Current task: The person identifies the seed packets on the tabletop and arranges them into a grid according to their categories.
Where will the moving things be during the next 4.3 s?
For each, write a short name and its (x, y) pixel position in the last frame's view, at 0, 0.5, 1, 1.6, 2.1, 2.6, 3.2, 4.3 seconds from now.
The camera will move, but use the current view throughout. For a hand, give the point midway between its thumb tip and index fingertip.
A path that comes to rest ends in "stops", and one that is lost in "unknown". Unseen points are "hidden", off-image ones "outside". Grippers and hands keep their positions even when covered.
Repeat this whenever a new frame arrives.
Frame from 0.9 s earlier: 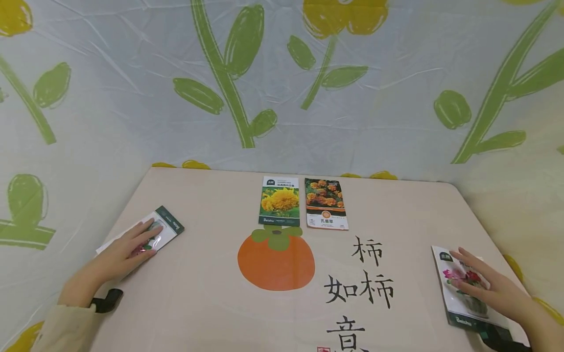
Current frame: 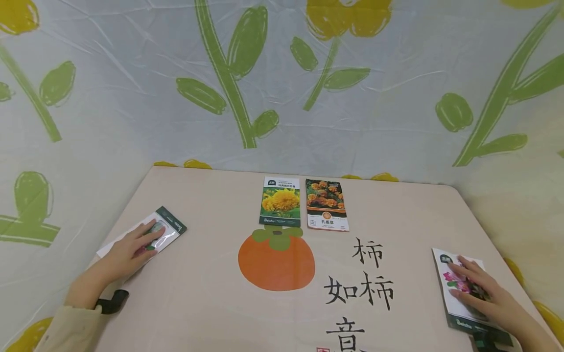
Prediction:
white seed packet with pink lotus flowers: (142, 242) (144, 245) (146, 246) (147, 246) (147, 247) (149, 248) (155, 248) (161, 249)
left hand: (170, 241) (172, 245) (175, 247) (175, 247) (175, 248) (176, 250) (181, 255) (187, 254)

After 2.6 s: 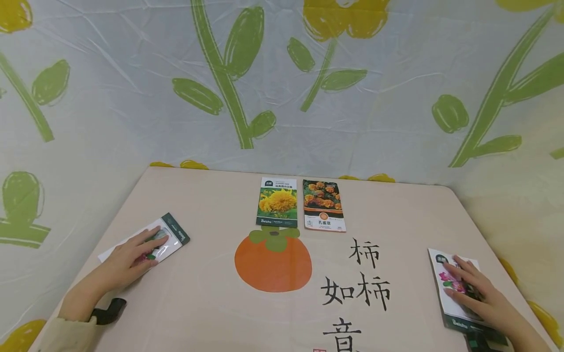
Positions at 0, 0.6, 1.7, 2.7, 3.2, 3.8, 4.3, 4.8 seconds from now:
white seed packet with pink lotus flowers: (144, 249) (151, 250) (157, 250) (157, 251) (156, 250) (163, 252) (169, 253) (175, 254)
left hand: (172, 251) (178, 256) (183, 256) (184, 253) (185, 253) (189, 248) (197, 252) (202, 255)

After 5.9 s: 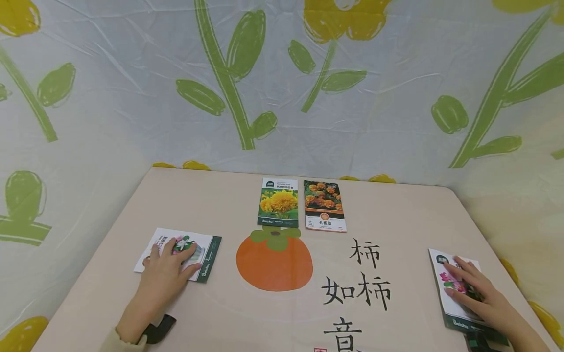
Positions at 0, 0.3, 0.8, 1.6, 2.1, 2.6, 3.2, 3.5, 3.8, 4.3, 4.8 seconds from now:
white seed packet with pink lotus flowers: (179, 255) (181, 255) (189, 257) (197, 259) (199, 260) (201, 262) (205, 263) (207, 265) (210, 267) (212, 268) (216, 269)
left hand: (207, 257) (208, 258) (215, 263) (218, 272) (217, 276) (218, 277) (220, 282) (221, 283) (223, 284) (225, 286) (228, 288)

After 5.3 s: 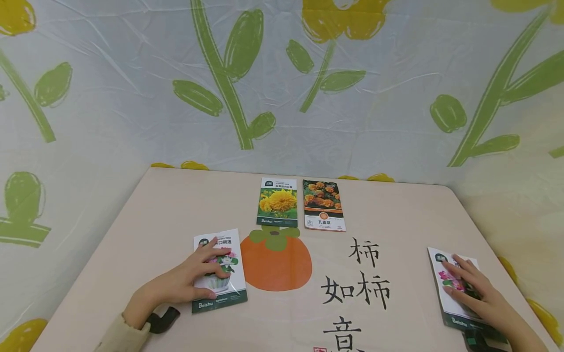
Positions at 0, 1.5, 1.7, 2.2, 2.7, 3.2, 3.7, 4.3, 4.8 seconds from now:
white seed packet with pink lotus flowers: (219, 270) (229, 272) (231, 272) (236, 272) (243, 272) (250, 273) (258, 273) (265, 272) (270, 271)
left hand: (232, 289) (241, 293) (242, 293) (247, 294) (254, 293) (261, 293) (268, 293) (276, 291) (280, 291)

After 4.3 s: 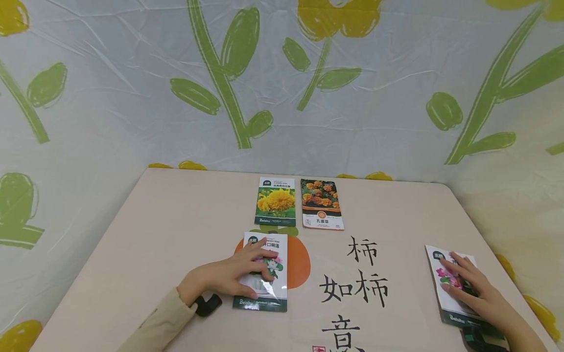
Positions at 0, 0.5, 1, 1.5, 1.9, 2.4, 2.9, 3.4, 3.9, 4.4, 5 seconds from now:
white seed packet with pink lotus flowers: (463, 287) (463, 287) (463, 287) (463, 287) (463, 287) (463, 287) (463, 287) (463, 288) (455, 286) (449, 284) (442, 284)

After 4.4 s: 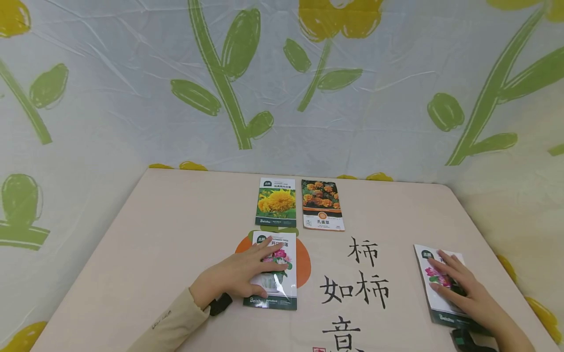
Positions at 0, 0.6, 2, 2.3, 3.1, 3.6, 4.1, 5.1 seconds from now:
white seed packet with pink lotus flowers: (449, 286) (443, 285) (425, 283) (420, 280) (409, 279) (401, 278) (393, 278) (378, 276)
right hand: (442, 272) (433, 271) (418, 270) (412, 270) (402, 268) (394, 269) (385, 268) (370, 268)

